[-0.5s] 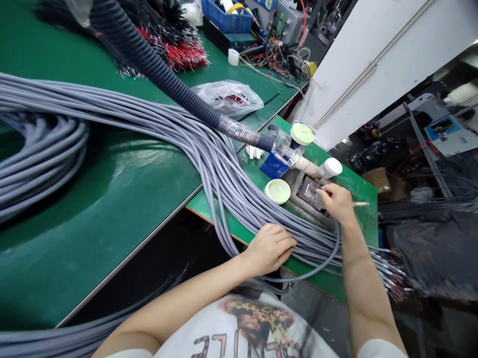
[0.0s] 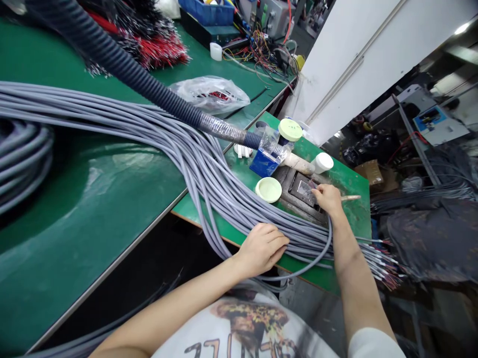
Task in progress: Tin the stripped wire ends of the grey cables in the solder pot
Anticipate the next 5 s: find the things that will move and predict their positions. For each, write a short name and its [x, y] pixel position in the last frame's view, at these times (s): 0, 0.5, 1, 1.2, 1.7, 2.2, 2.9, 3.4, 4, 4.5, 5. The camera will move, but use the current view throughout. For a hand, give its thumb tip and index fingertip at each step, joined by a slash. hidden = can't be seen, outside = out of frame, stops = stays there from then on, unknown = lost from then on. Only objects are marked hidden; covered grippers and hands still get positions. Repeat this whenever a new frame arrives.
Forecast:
grey cable with stripped wire ends: [323, 254] [325, 256] [309, 254] [308, 254] [325, 253] [322, 253] [321, 295] [328, 313] [316, 317] [330, 325] [308, 304]
left hand: [285, 248]/[291, 243] [285, 248]/[291, 243] [285, 248]/[290, 244] [286, 248]/[290, 244] [286, 248]/[290, 244] [285, 248]/[291, 244] [310, 231]/[306, 221] [312, 234]/[310, 229] [307, 246]/[306, 235] [317, 279]/[314, 281] [307, 267]/[306, 272]
right hand: [314, 190]/[315, 195] [312, 188]/[314, 196] [276, 185]/[280, 190] [273, 185]/[277, 189] [316, 188]/[317, 194] [314, 190]/[315, 196] [314, 224]/[313, 234] [326, 250]/[317, 235] [318, 263]/[317, 239] [323, 259]/[320, 270] [341, 233]/[336, 234]

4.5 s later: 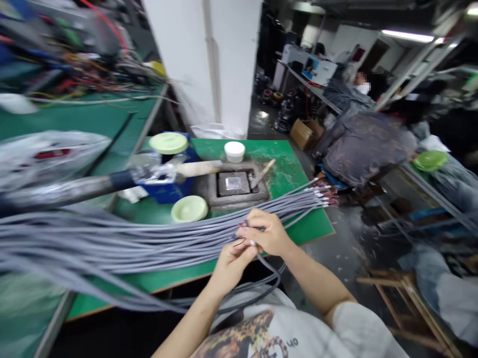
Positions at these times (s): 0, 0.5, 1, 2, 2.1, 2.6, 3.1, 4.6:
grey cable with stripped wire ends: [275, 272] [256, 273] [244, 276] [265, 266] [267, 268] [254, 274] [243, 280] [239, 272]
left hand: [257, 248]/[260, 250] [240, 247]/[249, 249] [233, 250]/[244, 250] [239, 250]/[238, 254] [241, 251]/[241, 254] [232, 249]/[242, 249] [220, 253]/[233, 251] [215, 252]/[230, 248]
right hand: [239, 232]/[246, 242] [248, 200]/[244, 205] [215, 233]/[212, 233] [219, 227]/[231, 236] [220, 223]/[233, 235] [239, 203]/[237, 212] [211, 230]/[216, 235] [202, 235]/[209, 239]

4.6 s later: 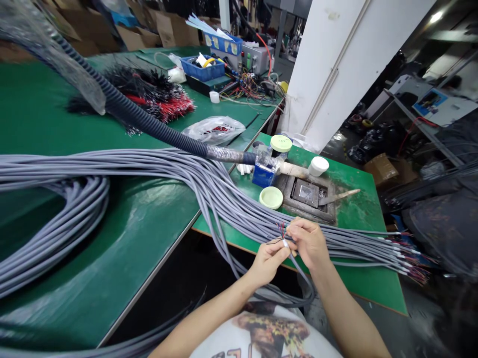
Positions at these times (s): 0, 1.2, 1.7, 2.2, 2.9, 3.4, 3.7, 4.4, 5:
grey cable with stripped wire ends: [307, 281] [352, 253] [324, 238] [317, 239] [344, 233] [337, 231] [351, 244] [296, 297] [301, 292]
left hand: [290, 249]/[297, 252] [276, 253]/[285, 245] [250, 233]/[257, 231] [247, 230]/[254, 229] [245, 231]/[250, 227] [246, 230]/[252, 228] [256, 233]/[263, 231] [289, 250]/[299, 256] [287, 255]/[300, 256]
right hand: [289, 228]/[293, 235] [312, 193]/[302, 190] [283, 174]/[280, 179] [276, 179]/[274, 183] [325, 173]/[321, 177] [319, 176]/[317, 180] [326, 186]/[319, 185] [304, 285]/[286, 280] [306, 280]/[295, 274]

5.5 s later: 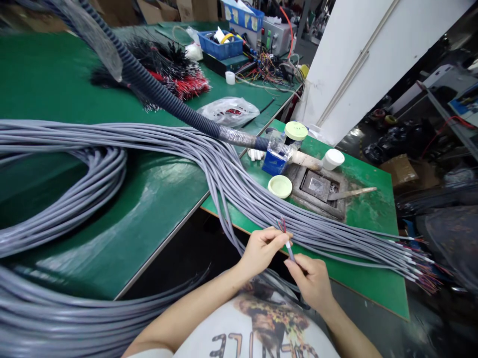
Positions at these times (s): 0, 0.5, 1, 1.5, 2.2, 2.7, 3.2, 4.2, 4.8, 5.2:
grey cable with stripped wire ends: [292, 258] [291, 257] [290, 256] [290, 257] [291, 256] [301, 279] [302, 271] stops
left hand: [289, 235]/[292, 246] [285, 230]/[293, 238] [285, 230]/[294, 237] [284, 230]/[293, 237] [288, 231]/[295, 236] [294, 232]/[293, 245] [292, 231]/[284, 237] [287, 227]/[285, 228] [280, 224]/[282, 224] [284, 227]/[282, 226]
right hand: [288, 262]/[300, 279] [287, 262]/[298, 279] [287, 262]/[294, 279] [287, 262]/[284, 273] [289, 259]/[283, 270] [294, 252]/[288, 261] [295, 251]/[286, 258] [292, 250]/[285, 258] [293, 253]/[287, 263] [291, 251]/[285, 262]

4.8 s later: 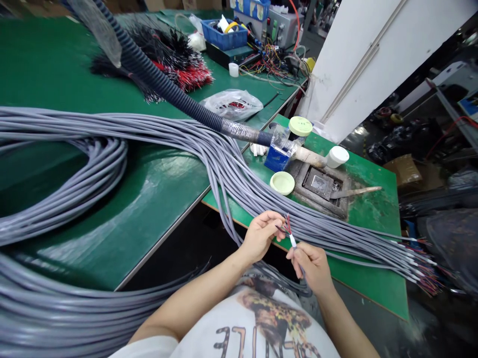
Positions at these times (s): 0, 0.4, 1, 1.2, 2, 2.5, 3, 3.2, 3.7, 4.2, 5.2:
grey cable with stripped wire ends: [302, 271] [301, 270] [310, 274] [313, 275] [310, 263] [310, 254] [314, 242] [314, 242] [329, 239] [329, 246] outside
left hand: [282, 221]/[284, 221] [286, 224]/[284, 223] [293, 224]/[290, 226] [297, 225]/[294, 227] [296, 217]/[294, 220] [290, 205]/[291, 208] [293, 225]/[301, 223] [294, 225]/[298, 223] [293, 225]/[295, 224] [293, 226]/[296, 223] [295, 228]/[298, 226]
right hand: [295, 251]/[288, 260] [292, 249]/[286, 259] [292, 245]/[292, 223] [300, 228]/[297, 221] [303, 218]/[301, 217] [296, 200]/[300, 209] [284, 179]/[291, 185] [283, 180]/[289, 186] [320, 176]/[325, 183] [327, 182]/[332, 190] [421, 339]/[417, 351]

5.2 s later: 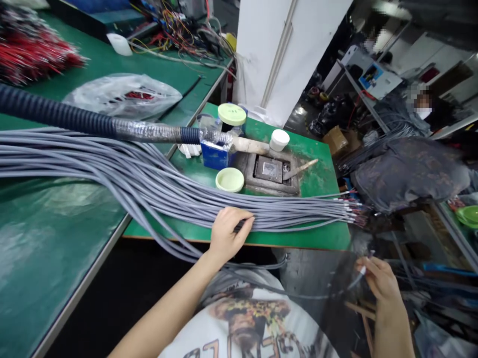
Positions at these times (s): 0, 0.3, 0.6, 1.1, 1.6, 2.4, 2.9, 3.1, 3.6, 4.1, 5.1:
grey cable with stripped wire ends: [267, 266] [267, 266] [267, 266] [305, 274] [287, 270] [286, 272] [282, 271] [282, 270] [282, 268] [286, 260] [284, 228]
left hand: [251, 222]/[254, 219] [280, 236]/[281, 233] [290, 236]/[289, 235] [285, 242]/[286, 234] [272, 227]/[266, 233] [257, 222]/[257, 221] [255, 216]/[254, 215] [256, 216]/[256, 214] [257, 217]/[255, 215] [263, 222]/[263, 221] [249, 222]/[253, 217]
right hand: [359, 259]/[359, 268] [319, 263]/[319, 276] [303, 252]/[289, 249] [303, 245]/[294, 240] [271, 238]/[269, 247] [265, 234]/[265, 242] [264, 235]/[263, 240] [264, 235]/[263, 239] [264, 235]/[262, 237] [266, 218]/[259, 217] [236, 172]/[238, 176]

